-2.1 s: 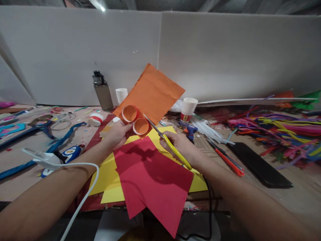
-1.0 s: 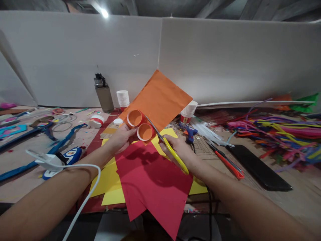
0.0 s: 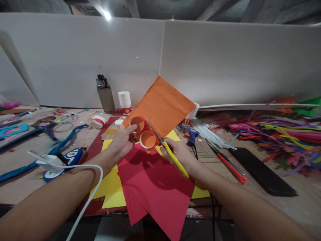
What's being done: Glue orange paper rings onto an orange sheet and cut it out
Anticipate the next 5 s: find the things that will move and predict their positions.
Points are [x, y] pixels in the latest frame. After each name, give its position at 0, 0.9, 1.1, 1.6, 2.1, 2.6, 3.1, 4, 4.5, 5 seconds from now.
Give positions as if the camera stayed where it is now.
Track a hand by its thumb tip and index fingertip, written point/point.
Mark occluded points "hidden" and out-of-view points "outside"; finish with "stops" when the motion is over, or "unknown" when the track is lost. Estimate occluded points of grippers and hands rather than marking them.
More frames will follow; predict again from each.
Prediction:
large orange paper sheet: [164, 107] [163, 111] [167, 111] [168, 111] [169, 115] [169, 119] stops
orange paper ring: [137, 125] [139, 125] [141, 127] [142, 128] [142, 129] [142, 129] [143, 130] stops
orange paper ring: [148, 139] [147, 141] [150, 144] [151, 145] [148, 148] [148, 147] [149, 148] [148, 148] [151, 150] [150, 150]
left hand: [140, 124]/[138, 120] [141, 125]/[140, 118] [143, 128]/[142, 122] [144, 128]/[143, 124] [144, 131]/[145, 126] [145, 131]/[144, 125] [145, 132]/[146, 124] [145, 133]/[146, 124] [147, 134]/[149, 125] [148, 133]/[148, 126]

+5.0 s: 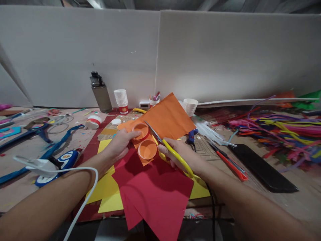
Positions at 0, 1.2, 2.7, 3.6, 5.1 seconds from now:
yellow-handled scissors: [167, 145] [167, 145] [164, 161] stops
large orange paper sheet: [167, 119] [165, 125] [162, 138] [158, 126] [98, 139]
orange paper ring: [141, 131] [144, 135] [131, 125] [140, 144] [128, 121]
orange paper ring: [147, 150] [149, 156] [137, 140] [133, 169] [136, 140]
left hand: [144, 132]/[145, 125] [148, 138]/[149, 127] [133, 125]/[131, 121] [140, 144]/[144, 137] [128, 122]/[128, 121]
right hand: [156, 149]/[164, 154] [156, 146]/[163, 153] [170, 142]/[175, 134] [174, 121]/[173, 122] unknown

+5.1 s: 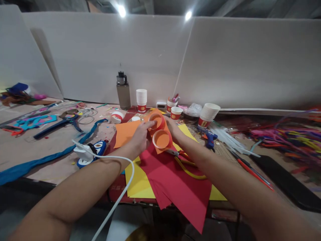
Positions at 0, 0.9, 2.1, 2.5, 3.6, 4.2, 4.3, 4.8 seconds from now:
yellow-handled scissors: [185, 162] [185, 162] [198, 140] [195, 146] [194, 152] stops
orange paper ring: [156, 121] [170, 122] [161, 112] [165, 113] [176, 124] [175, 125] [176, 125] [179, 127]
orange paper ring: [161, 139] [165, 139] [155, 128] [155, 127] [162, 135] [161, 136] [162, 136] [164, 138]
left hand: [156, 122]/[155, 121] [169, 135]/[166, 128] [158, 126]/[155, 120] [158, 124]/[157, 121] [168, 132]/[166, 132] [168, 133]/[167, 132] [169, 133]/[168, 133] [171, 135]/[169, 136]

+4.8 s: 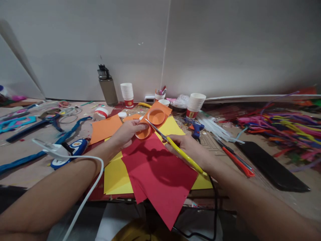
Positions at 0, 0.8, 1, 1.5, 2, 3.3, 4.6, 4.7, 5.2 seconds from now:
yellow-handled scissors: [173, 143] [172, 144] [171, 144] [174, 140] [180, 133] [175, 137] stops
orange paper ring: [157, 117] [159, 121] [159, 122] [158, 133] stops
orange paper ring: [143, 131] [144, 133] [144, 134] [144, 129] [146, 120] [153, 121] stops
left hand: [150, 126]/[149, 127] [152, 130]/[151, 130] [152, 130]/[149, 131] [148, 125]/[148, 125] [150, 118]/[148, 114] [158, 116]/[154, 114] stops
right hand: [165, 146]/[169, 152] [165, 147]/[168, 152] [166, 147]/[170, 153] [164, 141]/[164, 143] [170, 133]/[168, 123] [167, 137]/[167, 139] stops

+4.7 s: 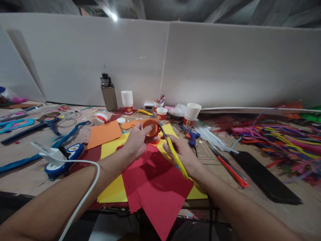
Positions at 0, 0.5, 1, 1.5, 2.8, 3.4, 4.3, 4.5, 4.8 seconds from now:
left hand: [155, 124]/[151, 122] [154, 124]/[151, 123] [155, 125]/[151, 123] [155, 125]/[151, 123] [159, 129]/[156, 126] [158, 129]/[157, 126] stops
right hand: [162, 145]/[163, 147] [162, 146]/[164, 148] [162, 146]/[166, 149] [162, 145]/[166, 149] [164, 144]/[169, 148] [163, 146]/[168, 147] [164, 146]/[169, 149] stops

